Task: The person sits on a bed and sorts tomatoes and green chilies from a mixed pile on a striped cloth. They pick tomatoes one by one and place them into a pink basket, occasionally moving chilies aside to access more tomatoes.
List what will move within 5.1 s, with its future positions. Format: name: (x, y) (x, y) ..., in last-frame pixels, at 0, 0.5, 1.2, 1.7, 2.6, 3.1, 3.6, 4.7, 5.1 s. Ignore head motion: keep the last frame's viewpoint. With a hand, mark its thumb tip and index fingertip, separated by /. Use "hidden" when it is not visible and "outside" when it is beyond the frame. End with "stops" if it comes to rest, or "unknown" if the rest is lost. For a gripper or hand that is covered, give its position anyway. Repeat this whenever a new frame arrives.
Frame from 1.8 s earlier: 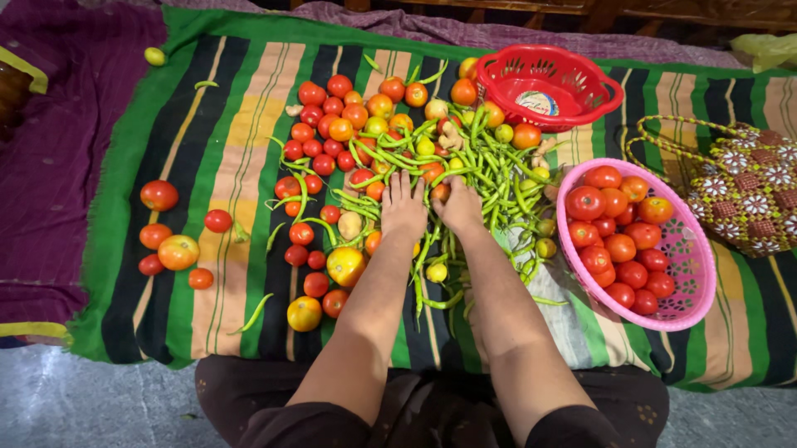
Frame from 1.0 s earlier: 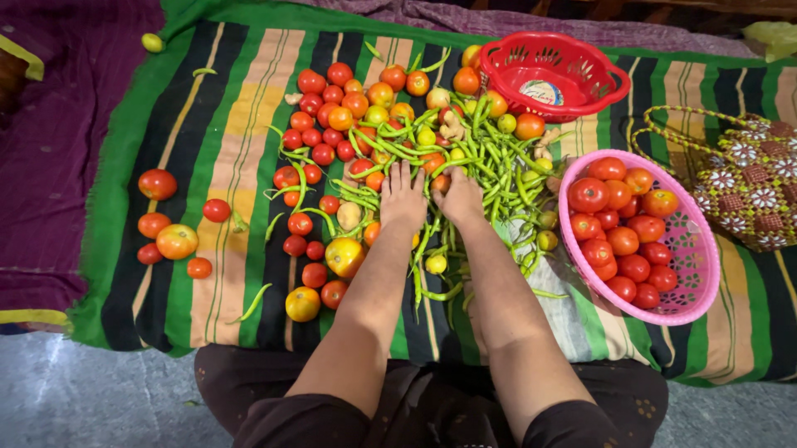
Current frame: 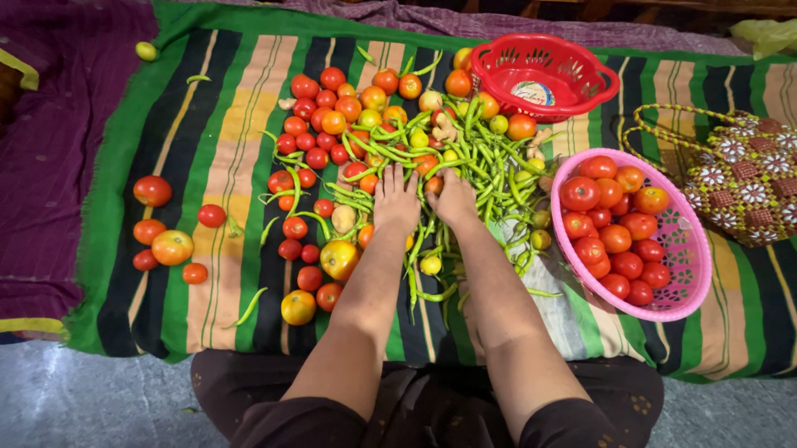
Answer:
small orange-red tomato: (433, 184) (433, 184) (433, 182) (435, 180) (460, 170) (597, 158) (633, 205) stops
left hand: (418, 200)/(414, 170) (417, 199)/(413, 170) (417, 199)/(414, 168) (412, 205)/(411, 176) (446, 179)/(434, 154) (448, 188)/(442, 164) stops
right hand: (428, 195)/(440, 174) (428, 194)/(439, 173) (427, 194)/(440, 173) (432, 192)/(444, 172) (450, 177)/(479, 161) (587, 168)/(622, 143) (624, 218)/(656, 199) (632, 202)/(667, 187) (633, 201)/(669, 185)

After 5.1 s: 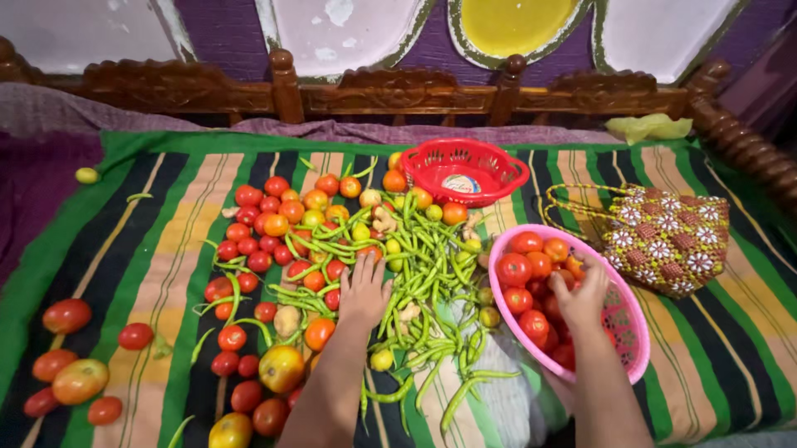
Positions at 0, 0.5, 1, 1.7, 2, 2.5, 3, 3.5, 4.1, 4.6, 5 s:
large orange and yellow tomato: (370, 254) (370, 254) (370, 254) (370, 254) (370, 254) (370, 254) (365, 256) (365, 256) (376, 253) (454, 238) (533, 255)
left hand: (389, 282)/(381, 258) (386, 277)/(376, 253) (392, 277)/(382, 254) (389, 283)/(378, 259) (389, 281)/(379, 258) (374, 272)/(368, 254) (332, 271)/(329, 258) (340, 280)/(336, 264) (340, 283)/(338, 263) (348, 281)/(351, 260) (425, 277)/(426, 258)
right hand: (555, 274)/(579, 256) (553, 268)/(579, 254) (548, 258)/(571, 242) (408, 287)/(415, 266) (402, 288)/(408, 267) (386, 276)/(388, 257) (360, 266)/(374, 249) (352, 270)/(377, 248) (363, 262)/(393, 244) (441, 255)/(477, 233) (523, 264)/(557, 247)

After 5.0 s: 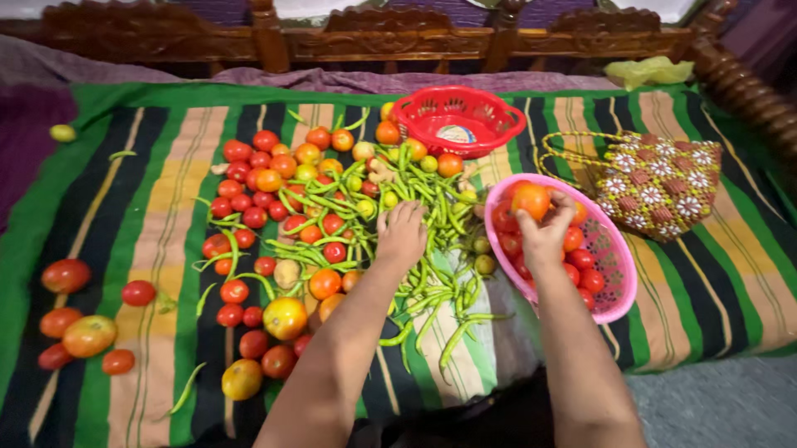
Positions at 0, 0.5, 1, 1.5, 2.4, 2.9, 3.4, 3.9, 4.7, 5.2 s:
large orange and yellow tomato: (530, 202) (556, 232) (543, 235) (549, 224) (539, 243) stops
yellow-orange tomato: (269, 180) (269, 180) (269, 180) (269, 180) (269, 180) (273, 182) (291, 193) (391, 223) (571, 229) (583, 232)
left hand: (423, 227)/(423, 209) (423, 242)/(422, 224) (422, 240)/(419, 224) (418, 240)/(417, 221) (278, 207)/(262, 182) (274, 204)/(268, 171) (303, 203)/(279, 183) (397, 237)/(382, 209) (490, 258)/(499, 242) (490, 269)/(504, 256)
right hand: (520, 211)/(554, 193) (570, 224)/(559, 216) (549, 231)/(553, 218) (538, 215)/(554, 205) (347, 248)/(364, 220) (348, 248)/(364, 222) (352, 246)/(366, 224) (400, 237)/(409, 211) (559, 237)/(584, 222) (576, 239)/(598, 231)

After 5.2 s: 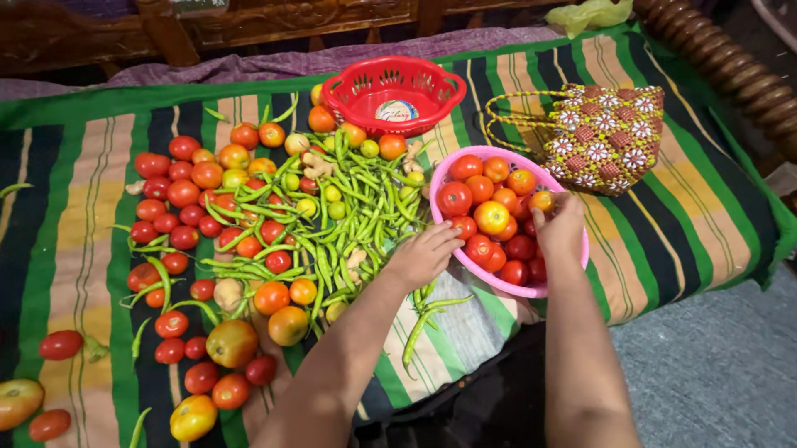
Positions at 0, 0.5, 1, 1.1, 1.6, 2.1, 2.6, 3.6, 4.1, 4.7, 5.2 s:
red-orange tomato with a yellow stem end: (183, 193) (183, 193) (183, 193) (183, 193) (183, 193) (183, 193) (175, 189) (203, 186) (304, 228) (418, 215) (550, 213)
left hand: (447, 257)/(460, 242) (442, 262)/(463, 235) (357, 249)/(360, 217) (327, 248)/(323, 218) (229, 250)/(211, 226) (200, 220)/(180, 200) (210, 202)/(179, 176) (236, 194)/(187, 181) (326, 242)/(284, 208) (394, 243)/(380, 201) (454, 264)/(468, 238)
right hand: (535, 210)/(555, 198) (541, 211)/(560, 197) (434, 207)/(444, 195) (395, 219)/(402, 206) (313, 257)/(320, 233) (309, 256)/(320, 232) (310, 258)/(319, 232) (310, 259)/(321, 235) (342, 236)/(349, 211) (409, 231)/(431, 197) (528, 223)/(562, 196)

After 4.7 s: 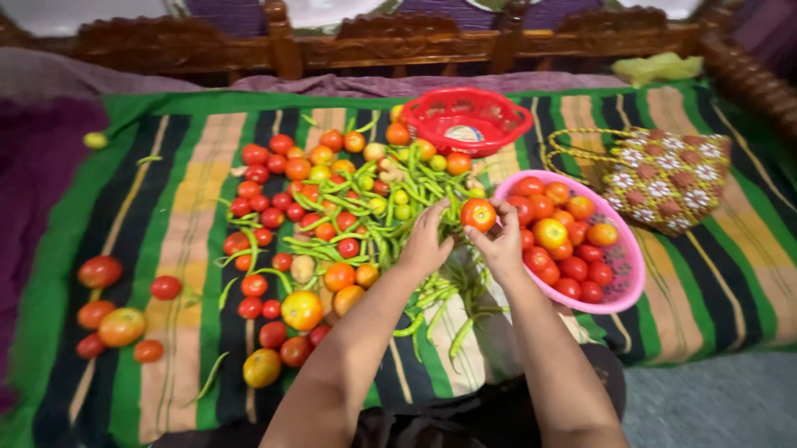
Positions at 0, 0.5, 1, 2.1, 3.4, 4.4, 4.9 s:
red-orange tomato with a yellow stem end: (478, 215) (598, 234) (578, 235) (581, 243) (559, 199) (565, 193) (565, 193)
left hand: (451, 240)/(445, 201) (501, 270)/(517, 247) (491, 265)/(510, 253) (503, 228)/(501, 201) (515, 207)/(507, 194) (525, 234)/(527, 215) (533, 260)/(532, 249)
right hand: (467, 230)/(490, 203) (575, 241)/(610, 220) (565, 249)/(597, 224) (605, 249)/(626, 235) (555, 214)/(572, 190) (572, 244)/(584, 229) (597, 246)/(601, 219)

